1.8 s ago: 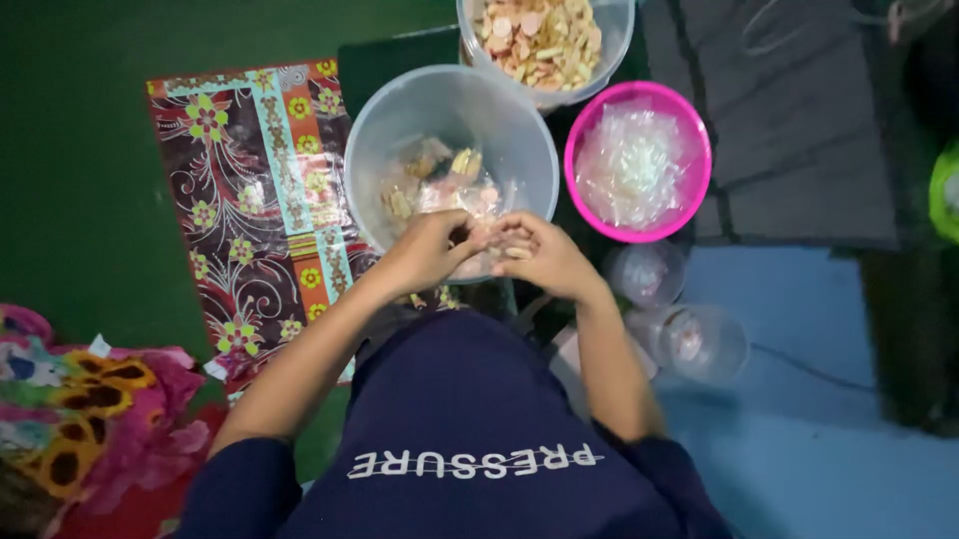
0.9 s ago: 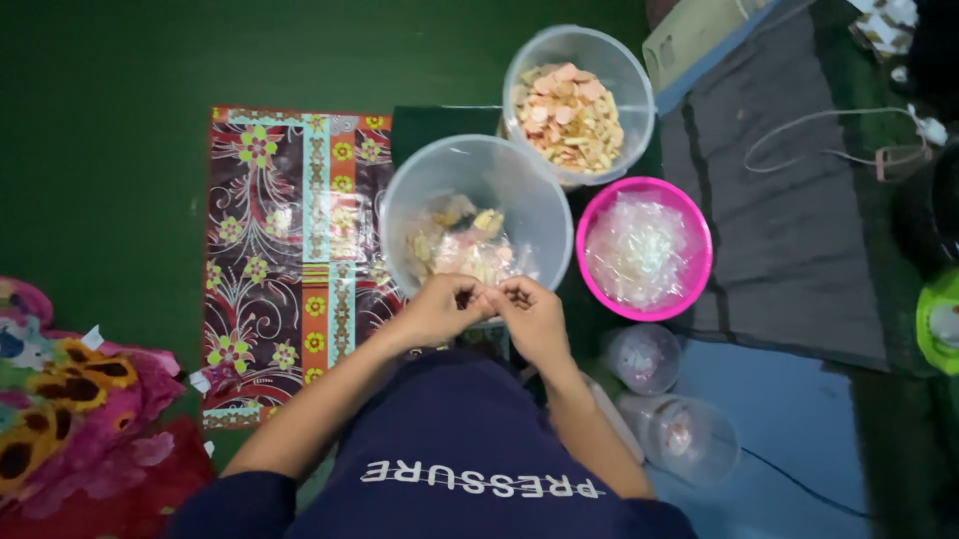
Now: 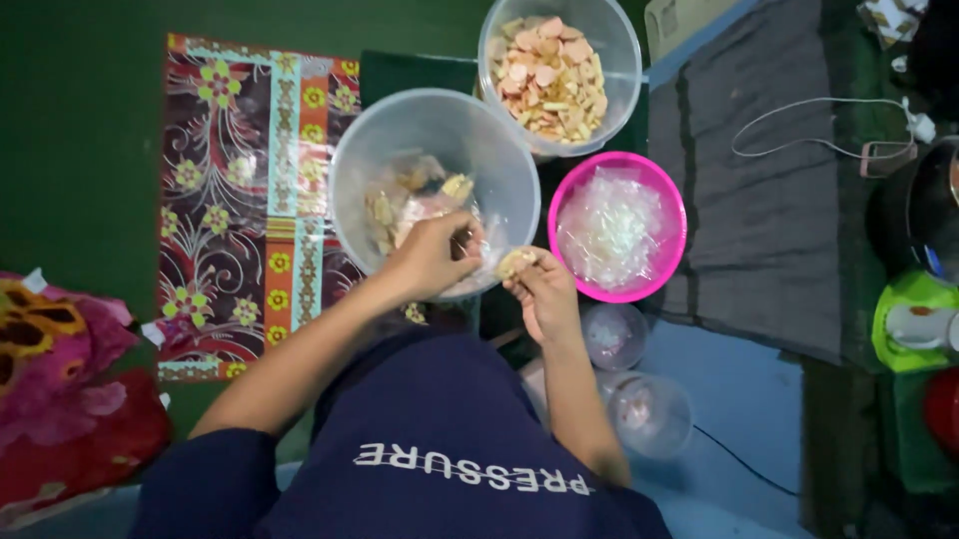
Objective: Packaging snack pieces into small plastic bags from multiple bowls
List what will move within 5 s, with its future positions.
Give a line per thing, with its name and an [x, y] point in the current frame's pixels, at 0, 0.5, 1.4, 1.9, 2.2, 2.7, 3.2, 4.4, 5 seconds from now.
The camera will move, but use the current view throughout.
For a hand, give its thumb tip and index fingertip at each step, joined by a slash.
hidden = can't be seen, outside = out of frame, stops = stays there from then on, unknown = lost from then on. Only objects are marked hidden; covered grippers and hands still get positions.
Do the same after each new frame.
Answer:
small clear plastic snack bag: [512, 264] [588, 95] [593, 214] hidden hidden hidden hidden hidden hidden
small clear plastic snack bag: hidden hidden hidden [464, 227] [442, 226] [469, 226] [598, 171] [590, 89] [600, 96]
left hand: [478, 264]/[479, 240] [421, 257]/[415, 253] [399, 227]/[398, 214] [455, 239]/[446, 233] [425, 234]/[417, 237] [442, 220]/[438, 211] [439, 242]/[430, 214] [413, 261]/[420, 251] [423, 264]/[421, 257]
right hand: [516, 264]/[520, 253] [622, 98]/[608, 94] [584, 238]/[587, 215] [484, 252]/[495, 239] [449, 239]/[455, 242] [492, 237]/[497, 229] [611, 190]/[602, 181] [624, 80]/[615, 74] [617, 87]/[615, 88]

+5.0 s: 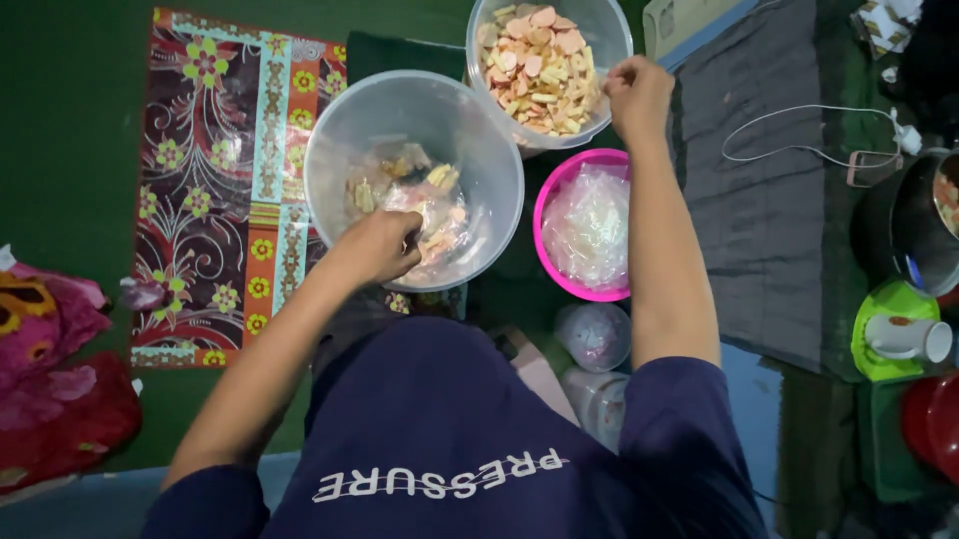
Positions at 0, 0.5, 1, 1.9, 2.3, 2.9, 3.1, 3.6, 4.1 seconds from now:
small clear plastic snack bag: [595, 90] [584, 98] [651, 130] hidden hidden hidden hidden hidden hidden
small clear plastic snack bag: hidden hidden hidden [451, 252] [413, 253] [487, 237] [603, 152] [591, 65] [591, 210]
left hand: [409, 251]/[407, 243] [390, 245]/[385, 236] [371, 221]/[371, 222] [451, 264]/[446, 271] [398, 255]/[398, 239] [437, 222]/[436, 208] [433, 244]/[427, 228] [366, 272]/[358, 265] [368, 202]/[355, 200]
right hand: [612, 81]/[611, 82] [611, 84]/[604, 84] [658, 158]/[663, 135] [452, 261]/[457, 260] [424, 251]/[429, 257] [504, 232]/[509, 230] [626, 155]/[614, 149] [618, 45]/[606, 45] [591, 234]/[591, 222]

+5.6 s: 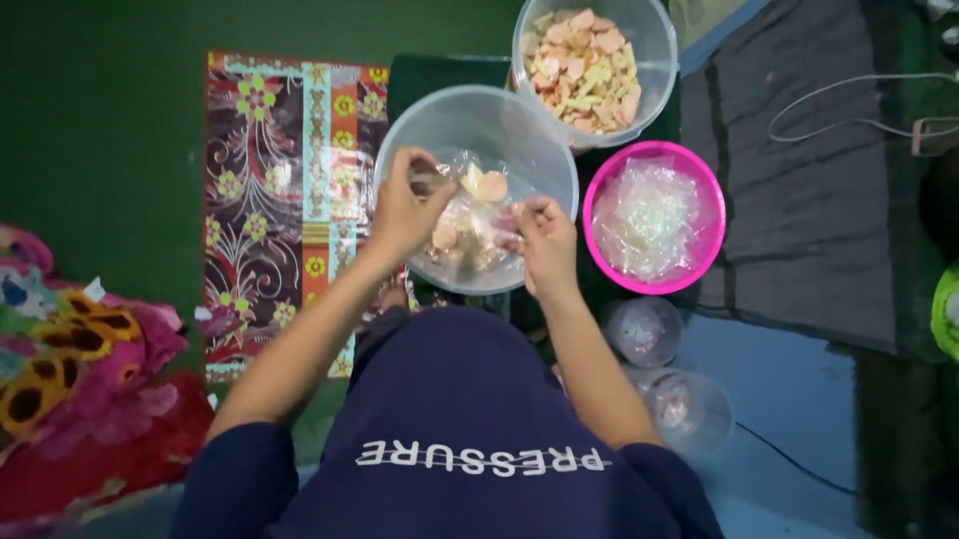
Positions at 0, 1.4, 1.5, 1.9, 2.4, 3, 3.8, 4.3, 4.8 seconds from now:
small clear plastic snack bag: [475, 181] [504, 209] [509, 214] [587, 163] [638, 66] hidden hidden hidden hidden
small clear plastic snack bag: hidden hidden hidden hidden hidden hidden hidden [474, 196] [521, 225]
left hand: [454, 186]/[430, 163] [480, 208]/[468, 200] [480, 206]/[466, 195] [475, 201]/[465, 189] [435, 243]/[428, 240] [466, 220]/[463, 223] [446, 209]/[449, 213] [471, 174]/[456, 168] [515, 229]/[493, 223]
right hand: [518, 205]/[523, 207] [522, 216]/[524, 194] [522, 221]/[523, 209] [603, 172]/[597, 170] [672, 40]/[656, 62] [681, 86]/[696, 71] [623, 232]/[625, 215] [473, 217]/[492, 187] [547, 211]/[550, 206]

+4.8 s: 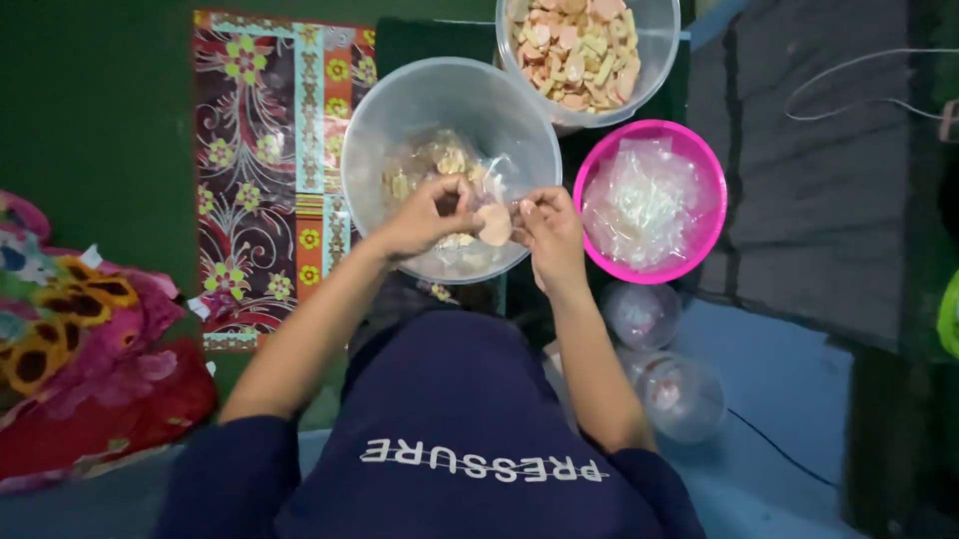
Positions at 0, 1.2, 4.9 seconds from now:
small clear plastic snack bag: [496, 219] [453, 233] hidden
left hand: [487, 224]/[464, 217] [458, 231]/[450, 228] unknown
right hand: [525, 204]/[529, 198] [455, 224]/[465, 221] unknown

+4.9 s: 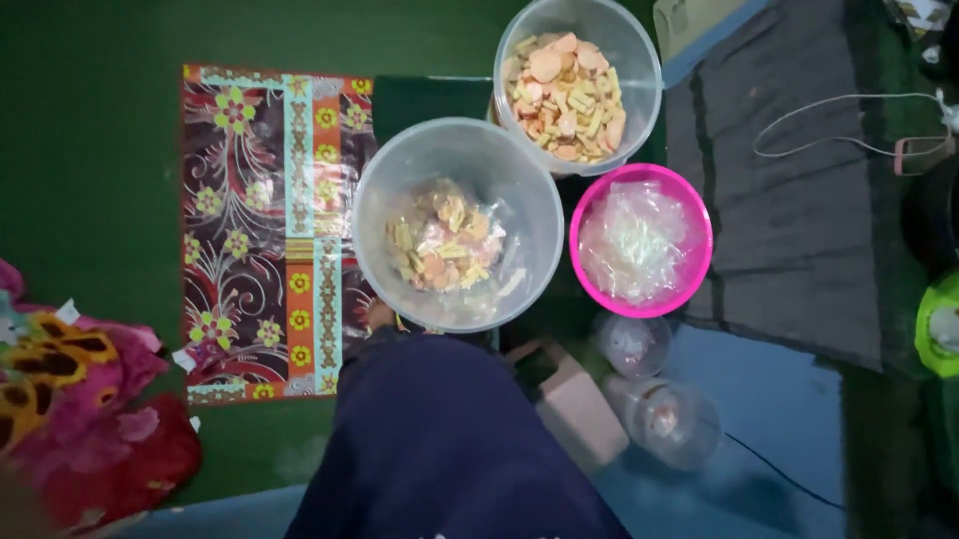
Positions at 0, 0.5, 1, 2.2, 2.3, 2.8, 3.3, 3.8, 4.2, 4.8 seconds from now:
small clear plastic snack bag: hidden hidden hidden [460, 261] [444, 260] [460, 264] [468, 269] [434, 270] [439, 260] [573, 218]

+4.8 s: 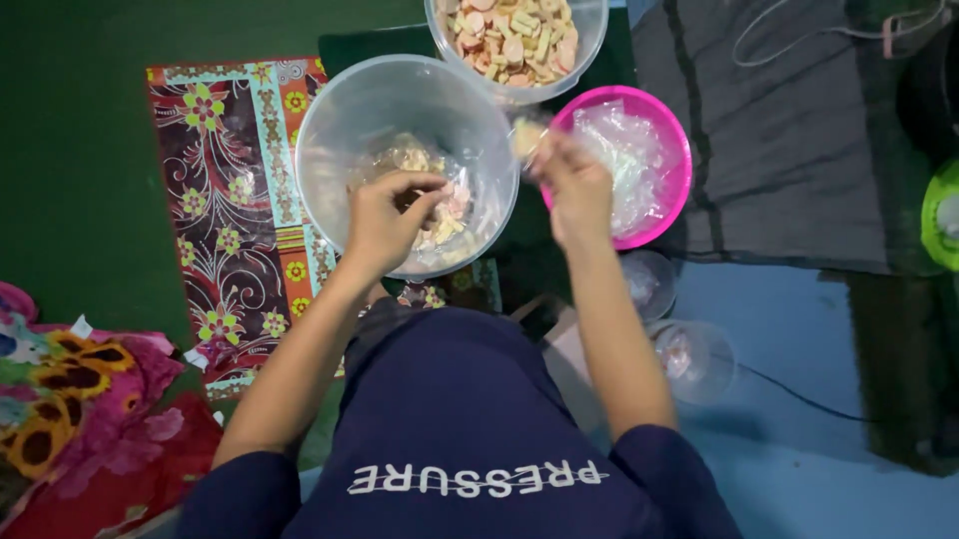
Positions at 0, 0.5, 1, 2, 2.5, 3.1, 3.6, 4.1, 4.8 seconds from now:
small clear plastic snack bag: [527, 141] [540, 12] [564, 56] hidden hidden hidden hidden hidden hidden
small clear plastic snack bag: hidden hidden hidden hidden hidden [421, 183] [430, 196] [472, 201] [420, 210]
left hand: [441, 197]/[441, 183] [365, 244]/[367, 237] [340, 234]/[342, 227] [418, 183]/[414, 153] [430, 180]/[425, 162] [400, 210]/[398, 164] [435, 206]/[425, 155] [457, 229]/[451, 224] [413, 216]/[403, 214]
right hand: [541, 149]/[547, 138] outside [583, 38]/[589, 33] [590, 206]/[603, 172] [554, 243]/[554, 230] [460, 165]/[457, 167] [443, 196]/[443, 185] [484, 213]/[503, 196] [431, 225]/[438, 225]

